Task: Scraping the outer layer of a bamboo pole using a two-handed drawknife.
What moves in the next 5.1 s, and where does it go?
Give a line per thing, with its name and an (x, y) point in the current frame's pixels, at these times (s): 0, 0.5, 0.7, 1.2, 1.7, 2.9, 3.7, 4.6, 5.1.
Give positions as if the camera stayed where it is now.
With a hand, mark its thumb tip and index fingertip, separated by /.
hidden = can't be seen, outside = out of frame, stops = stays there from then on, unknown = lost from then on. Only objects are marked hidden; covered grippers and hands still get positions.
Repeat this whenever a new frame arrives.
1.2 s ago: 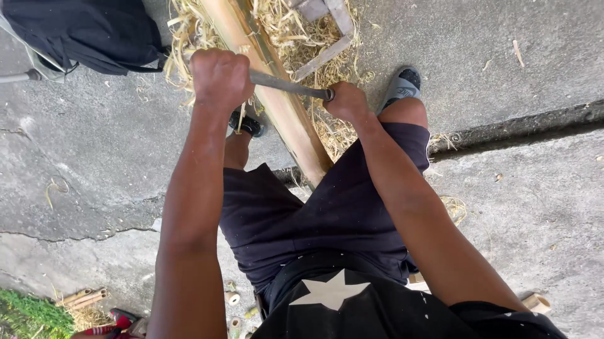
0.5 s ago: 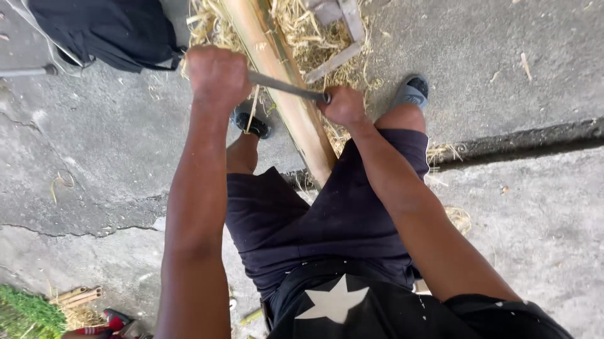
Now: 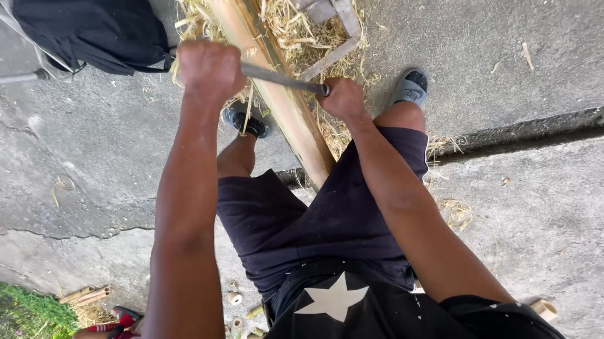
two-handled metal drawknife: (279, 80) (282, 93) (286, 69) (281, 85) (282, 105) (282, 123) (287, 103) (295, 108) outside
left hand: (238, 62)/(222, 75) (230, 87)/(225, 94) (240, 57)/(228, 67) (231, 70)/(224, 73) (224, 107)/(224, 113) (241, 131)/(232, 136) (237, 98)/(228, 111) (246, 115)/(242, 122) unknown
right hand: (318, 94)/(326, 99) (325, 100)/(331, 103) (325, 91)/(331, 95) (324, 90)/(330, 96) (326, 107)/(335, 108) (320, 105)/(334, 106) (330, 86)/(337, 90) (339, 78)/(349, 84) outside

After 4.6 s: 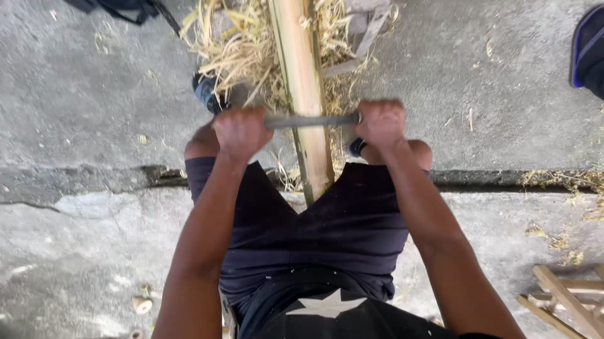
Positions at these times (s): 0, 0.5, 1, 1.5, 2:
two-handled metal drawknife: (311, 121) outside outside (316, 151) (315, 134)
right hand: (357, 106)/(363, 114) outside (365, 3)/outside (364, 148)/(367, 145) (364, 127)/(374, 134)

